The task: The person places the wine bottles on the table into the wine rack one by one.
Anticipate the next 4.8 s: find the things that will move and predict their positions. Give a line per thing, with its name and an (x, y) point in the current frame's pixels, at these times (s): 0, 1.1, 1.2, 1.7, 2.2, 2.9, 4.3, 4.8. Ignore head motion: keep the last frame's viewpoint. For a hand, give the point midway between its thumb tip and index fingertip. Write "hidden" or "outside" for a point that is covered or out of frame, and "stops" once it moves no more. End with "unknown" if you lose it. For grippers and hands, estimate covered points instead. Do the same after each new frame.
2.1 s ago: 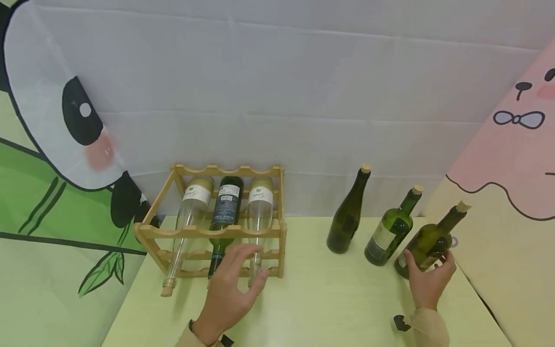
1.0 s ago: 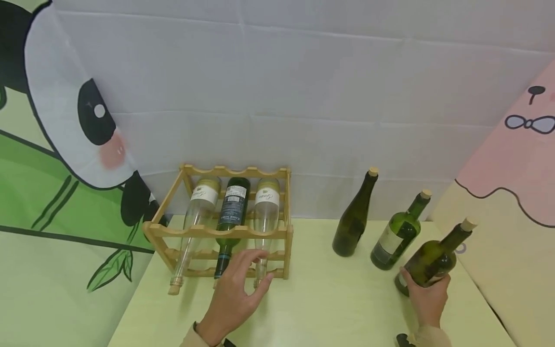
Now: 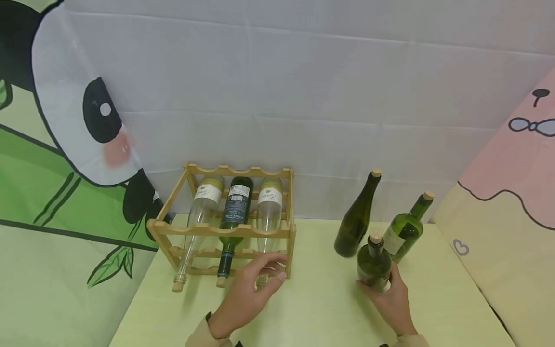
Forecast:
dark wine bottle with maroon and cream label: (374, 262) (334, 270) (332, 270) (331, 270) (326, 275) (327, 275) (329, 264) (327, 259)
left hand: (279, 264) (296, 274) (296, 276) (295, 298) (297, 309) (294, 310) (287, 305) (286, 303)
right hand: (360, 268) (334, 264) (333, 263) (331, 262) (327, 266) (328, 267) unknown

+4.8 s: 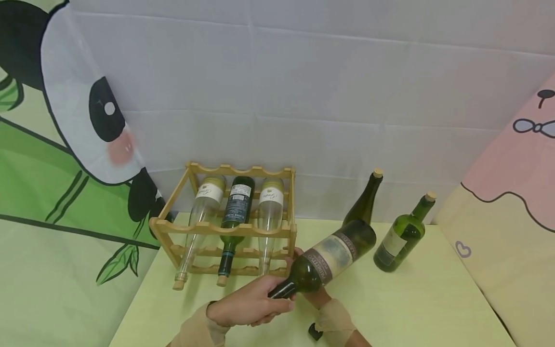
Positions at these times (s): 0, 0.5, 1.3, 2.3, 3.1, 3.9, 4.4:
dark wine bottle with maroon and cream label: (328, 259) (309, 233) (270, 212) (269, 218) (270, 208) (270, 198) (270, 200)
left hand: (286, 302) (276, 283) (259, 265) (266, 267) (269, 256) (271, 240) (269, 240)

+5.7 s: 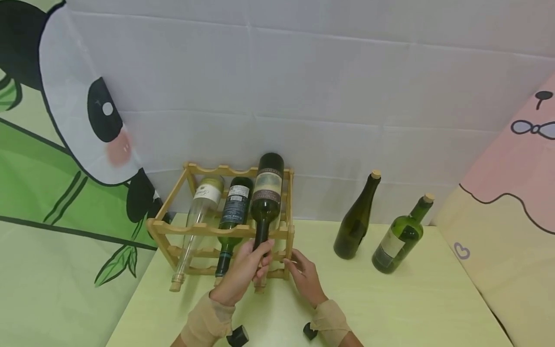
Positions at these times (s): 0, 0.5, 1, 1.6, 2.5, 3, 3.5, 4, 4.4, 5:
tapered olive wine bottle with white floral label: (356, 221) (356, 221) (356, 221) (356, 221) (356, 221) (355, 219) (356, 218) (354, 226) (350, 232) (344, 241)
left hand: (265, 245) (266, 243) (268, 245) (262, 248) (286, 269) (299, 278) (300, 282) stops
right hand: (275, 254) (275, 254) (281, 255) (322, 258) (347, 242) (341, 233) (338, 232) (336, 239) (333, 245) (328, 254)

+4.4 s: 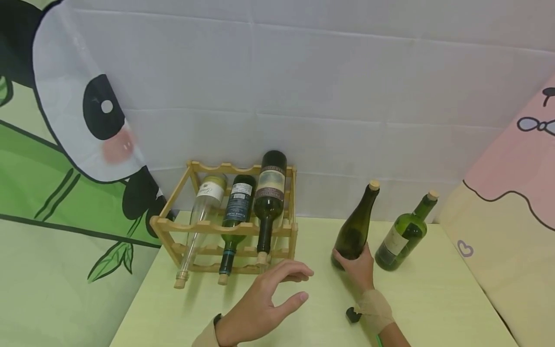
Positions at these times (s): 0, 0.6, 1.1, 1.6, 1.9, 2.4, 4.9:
tapered olive wine bottle with white floral label: (354, 230) (348, 239) (344, 252) (339, 262) (335, 271) (323, 285) (331, 277)
left hand: (302, 282) (301, 281) (292, 269) (291, 276) (292, 282) (295, 310) (290, 316)
right hand: (336, 243) (331, 252) (332, 254) (333, 256) stops

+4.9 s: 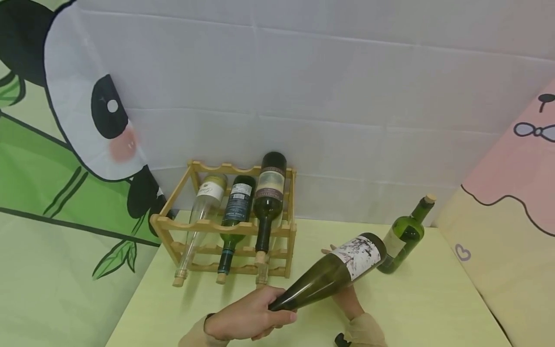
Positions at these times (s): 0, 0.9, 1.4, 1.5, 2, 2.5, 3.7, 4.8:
tapered olive wine bottle with white floral label: (326, 276) (328, 263) (311, 244) (305, 239) (275, 214) (245, 206) (225, 213) (228, 207)
left hand: (286, 315) (287, 306) (271, 291) (266, 286) (245, 268) (223, 263) (213, 266) (219, 258)

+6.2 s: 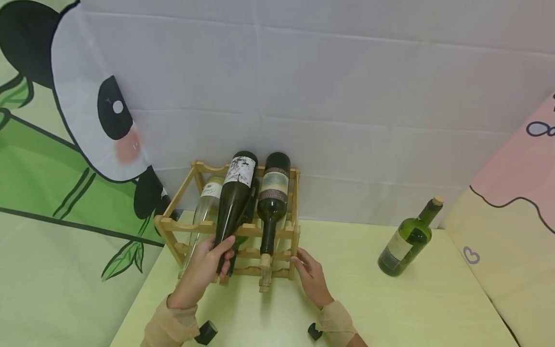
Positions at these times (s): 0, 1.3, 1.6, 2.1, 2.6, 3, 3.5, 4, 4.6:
left hand: (226, 240) (227, 244) (228, 246) (229, 244) (227, 246) (226, 242) (215, 232) (266, 242) (335, 273)
right hand: (283, 252) (283, 252) (283, 252) (283, 251) (283, 252) (294, 254) (348, 261) (402, 260) (393, 249)

